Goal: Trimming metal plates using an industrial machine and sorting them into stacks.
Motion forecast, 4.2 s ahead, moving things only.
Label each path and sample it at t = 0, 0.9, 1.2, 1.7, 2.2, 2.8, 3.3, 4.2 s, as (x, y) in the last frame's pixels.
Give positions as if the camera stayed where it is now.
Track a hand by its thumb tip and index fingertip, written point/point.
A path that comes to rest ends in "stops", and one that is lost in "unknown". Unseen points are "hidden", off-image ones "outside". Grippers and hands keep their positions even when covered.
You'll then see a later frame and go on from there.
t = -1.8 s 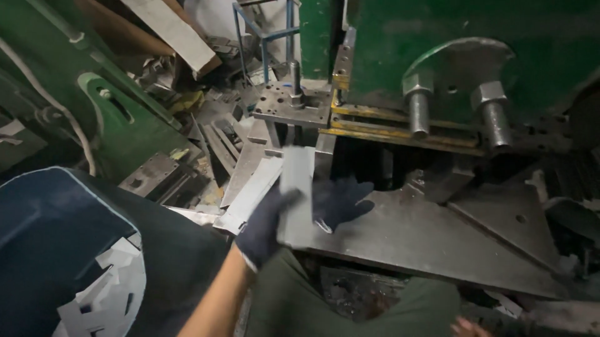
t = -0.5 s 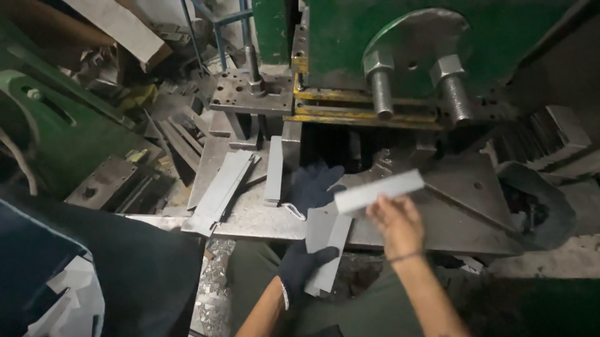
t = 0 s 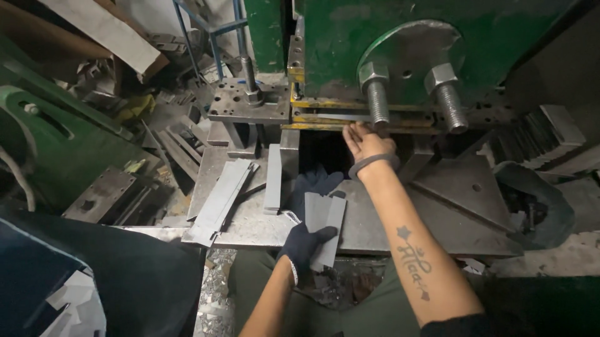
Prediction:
grey metal strip: (361, 117) (360, 124) (386, 209) (383, 224) (383, 224) (383, 224) (383, 224) hidden
grey metal strip: hidden hidden hidden (337, 222) (362, 118) (364, 131) (366, 144) (375, 227)
left hand: (337, 233)/(321, 226) (341, 230)/(321, 226) (341, 229)/(319, 224) (337, 221)/(320, 224) (327, 219)/(326, 224) (329, 216)/(324, 222) (328, 225)/(327, 225) (326, 214)/(325, 229)
right hand: (361, 128)/(363, 126) (372, 131)/(376, 130) (391, 215)/(392, 215) (342, 221)/(344, 218) (364, 131)/(368, 129) (365, 131)/(378, 124) (373, 150)/(373, 151) (366, 188)/(373, 187)

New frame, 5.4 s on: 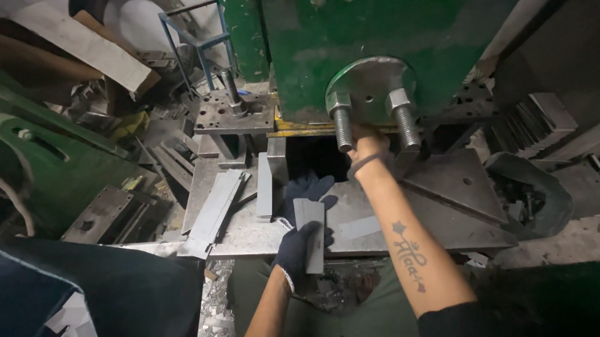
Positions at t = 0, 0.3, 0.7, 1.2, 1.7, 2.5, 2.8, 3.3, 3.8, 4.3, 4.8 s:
bunch of grey metal plates: (311, 233) (312, 232) (316, 228) (313, 232) (318, 245) (303, 227) (303, 223) (303, 231) stops
grey metal strip: (360, 164) (362, 159) (364, 223) stops
grey metal strip with dark mark: hidden hidden hidden (354, 163) (266, 200) (243, 215) stops
grey metal strip: hidden hidden hidden hidden hidden hidden (307, 223) (325, 121) (338, 120) (339, 118) (354, 168)
left hand: (325, 219)/(318, 223) (335, 220)/(325, 224) (334, 226)/(316, 226) (331, 213)/(323, 224) (316, 232)/(308, 231) (314, 222)/(305, 223) (318, 213)/(308, 222) (312, 213)/(312, 222) (311, 217)/(316, 225) (306, 220)/(316, 222) (318, 226)/(320, 225)
right hand: (357, 124)/(367, 124) (369, 164)/(372, 166) (363, 221)/(365, 225) (358, 168)/(367, 170) (268, 192)/(272, 188) (328, 215)/(330, 212) (332, 216)/(333, 214) (339, 128)/(339, 126) (349, 130)/(356, 127) (352, 131)/(357, 126) (355, 121)/(355, 123)

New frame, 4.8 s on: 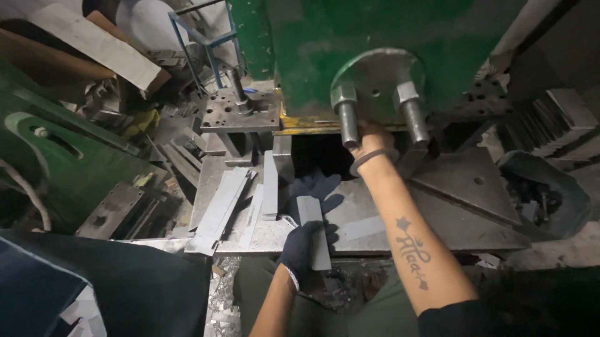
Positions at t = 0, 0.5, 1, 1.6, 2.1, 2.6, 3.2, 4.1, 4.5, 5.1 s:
grey metal strip: (365, 169) (381, 221) (377, 225) (377, 225) (377, 225) (377, 225) hidden hidden hidden hidden
grey metal strip: hidden hidden (334, 229) (348, 121) (355, 137) (365, 158) (377, 222) stops
grey metal strip: hidden hidden hidden hidden hidden hidden (341, 227) (352, 123) stops
left hand: (327, 226)/(329, 225) (335, 221)/(324, 221) (333, 221)/(320, 226) (324, 216)/(326, 222) (327, 211)/(326, 221) (319, 222)/(327, 222) (343, 223)/(324, 223) (315, 215)/(324, 223) stops
right hand: (364, 120)/(365, 122) (383, 224)/(384, 227) (339, 220)/(339, 219) (358, 134)/(362, 132) (369, 130)/(378, 126) (372, 163)/(373, 165) (339, 224)/(342, 224) (356, 130)/(366, 126) (351, 132)/(365, 126) (358, 130)/(371, 127)

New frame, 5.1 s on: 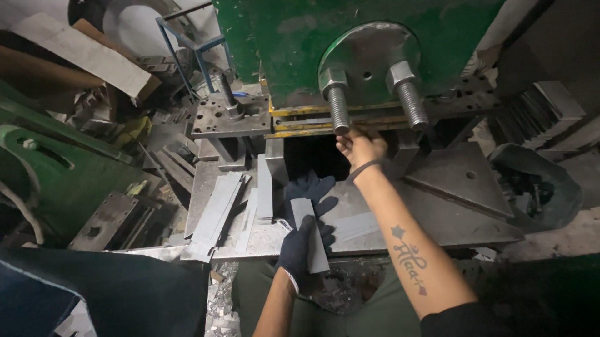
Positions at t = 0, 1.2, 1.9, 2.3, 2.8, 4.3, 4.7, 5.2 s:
bunch of grey metal plates: (309, 235) (309, 231) (307, 213) (311, 211) (309, 214) (303, 208) (303, 212) (306, 213)
grey metal strip: (341, 120) (380, 229) (384, 231) (384, 231) (384, 231) hidden hidden hidden
grey metal strip: hidden hidden (320, 213) (361, 157) (350, 123) (377, 221) stops
grey metal strip: hidden hidden hidden hidden hidden (319, 213) (361, 161) (356, 121)
left hand: (309, 216)/(319, 223) (319, 220)/(316, 223) (327, 206)/(313, 203) (324, 204)/(309, 203) (321, 205)/(307, 201) (324, 205)/(311, 203) (321, 199)/(310, 201) (321, 201)/(311, 200)
right hand: (351, 129)/(363, 126) (370, 221)/(372, 227) (327, 204)/(329, 201) (367, 166)/(374, 164) (354, 127)/(365, 125) (323, 207)/(327, 206) (364, 168)/(370, 167) (358, 125)/(367, 122)

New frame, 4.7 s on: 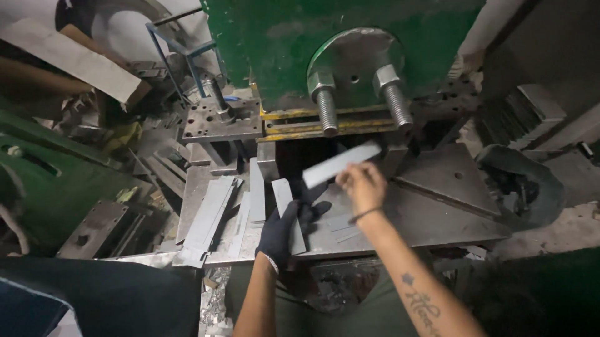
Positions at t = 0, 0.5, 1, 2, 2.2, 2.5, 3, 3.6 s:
bunch of grey metal plates: (289, 216) (293, 218) (292, 217) (293, 220) (294, 221) (295, 223) (303, 228) (293, 221)
grey metal strip: (341, 164) (335, 125) (335, 124) (334, 126) (333, 127) (326, 134) (330, 131) (330, 131)
left hand: (305, 203)/(296, 205) (306, 204)/(297, 204) (309, 199)/(301, 202) (301, 205)/(300, 206) (298, 205)/(299, 206) (300, 210)/(298, 201) (305, 217)/(305, 222) (294, 208)/(304, 216)
right hand: (346, 171)/(352, 169) (339, 129)/(348, 126) (340, 125)/(353, 127) (338, 126)/(347, 131) (338, 127)/(345, 133) (336, 132)/(343, 134) (353, 181)/(354, 179) (348, 265)/(343, 264)

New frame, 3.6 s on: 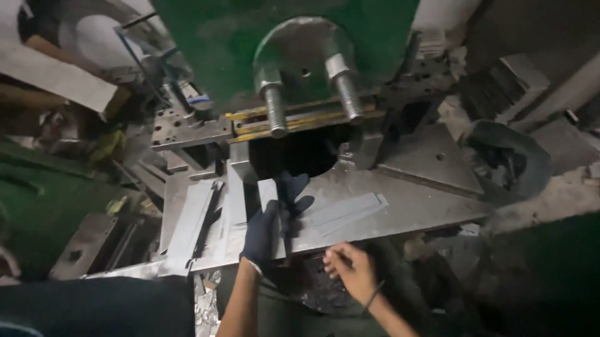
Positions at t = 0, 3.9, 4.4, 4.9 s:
bunch of grey metal plates: (272, 218) hidden hidden (377, 191)
right hand: (330, 256)/(326, 257) (415, 273)/(418, 277) (447, 267)/(444, 276) (455, 255)/(448, 245)

